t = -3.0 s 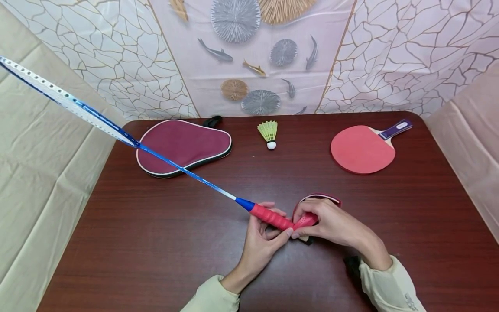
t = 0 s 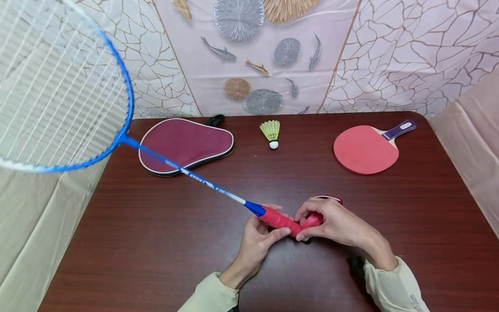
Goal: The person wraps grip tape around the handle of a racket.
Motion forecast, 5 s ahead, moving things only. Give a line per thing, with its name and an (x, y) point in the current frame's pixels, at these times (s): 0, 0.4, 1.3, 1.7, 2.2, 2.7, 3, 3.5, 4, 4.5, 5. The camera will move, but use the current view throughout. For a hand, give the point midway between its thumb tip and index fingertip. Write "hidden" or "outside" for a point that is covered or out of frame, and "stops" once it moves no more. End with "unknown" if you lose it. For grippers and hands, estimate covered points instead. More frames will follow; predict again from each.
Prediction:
blue and white badminton racket: (159, 157) (181, 133) (177, 135) (174, 139) (172, 142) (169, 151) (161, 156) (176, 132) (173, 146) (164, 154) (156, 157)

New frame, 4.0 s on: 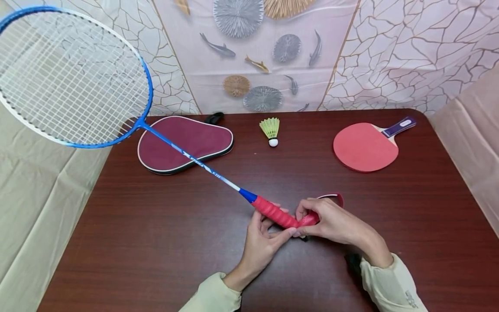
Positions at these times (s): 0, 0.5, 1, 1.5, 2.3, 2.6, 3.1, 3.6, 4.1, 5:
blue and white badminton racket: (172, 144) (163, 151) (155, 155) (154, 156) (156, 152) (156, 153) (160, 160) (151, 170) (149, 173) (138, 188)

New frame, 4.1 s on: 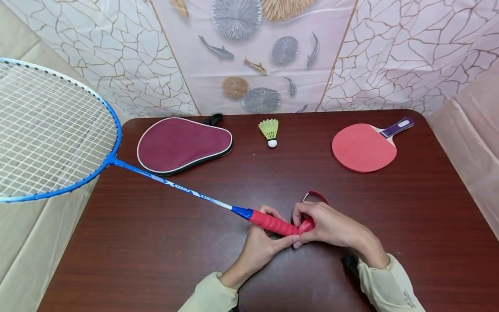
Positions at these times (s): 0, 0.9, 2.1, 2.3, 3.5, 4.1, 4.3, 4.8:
blue and white badminton racket: (148, 174) (138, 190) (143, 158) (150, 149) (149, 151) (147, 152) (147, 153) (156, 148)

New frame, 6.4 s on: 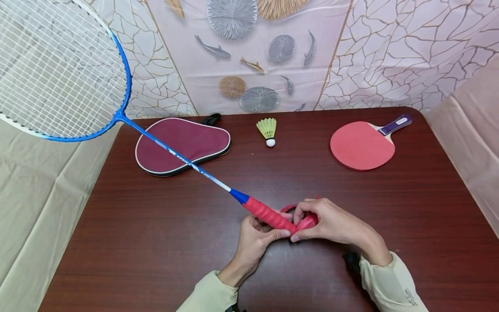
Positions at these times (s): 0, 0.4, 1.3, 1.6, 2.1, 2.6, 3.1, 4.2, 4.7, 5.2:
blue and white badminton racket: (154, 139) (161, 130) (157, 145) (156, 144) (153, 147) (151, 146) (160, 127) (175, 127) (158, 136) (155, 139)

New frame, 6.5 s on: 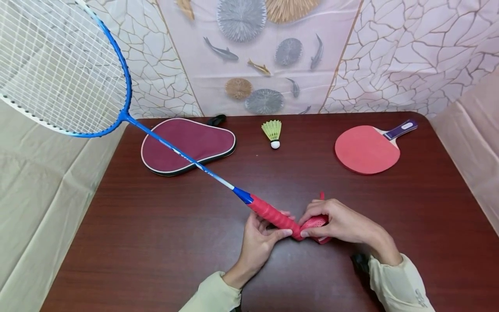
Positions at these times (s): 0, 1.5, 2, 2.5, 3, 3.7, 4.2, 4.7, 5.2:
blue and white badminton racket: (157, 138) (174, 120) (174, 121) (158, 135) (154, 138) (159, 136) stops

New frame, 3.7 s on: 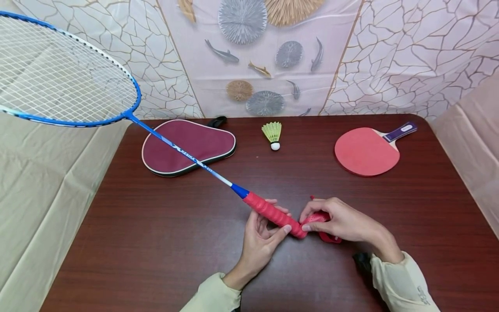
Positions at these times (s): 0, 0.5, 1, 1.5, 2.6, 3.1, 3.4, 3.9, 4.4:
blue and white badminton racket: (161, 137) (161, 133) (158, 136) (162, 135) (161, 146) (159, 152) (160, 154) (164, 150) (171, 140)
right hand: (307, 226) (304, 227) (304, 230) (307, 230) (310, 233) (310, 235) (312, 234) (313, 232) (307, 237)

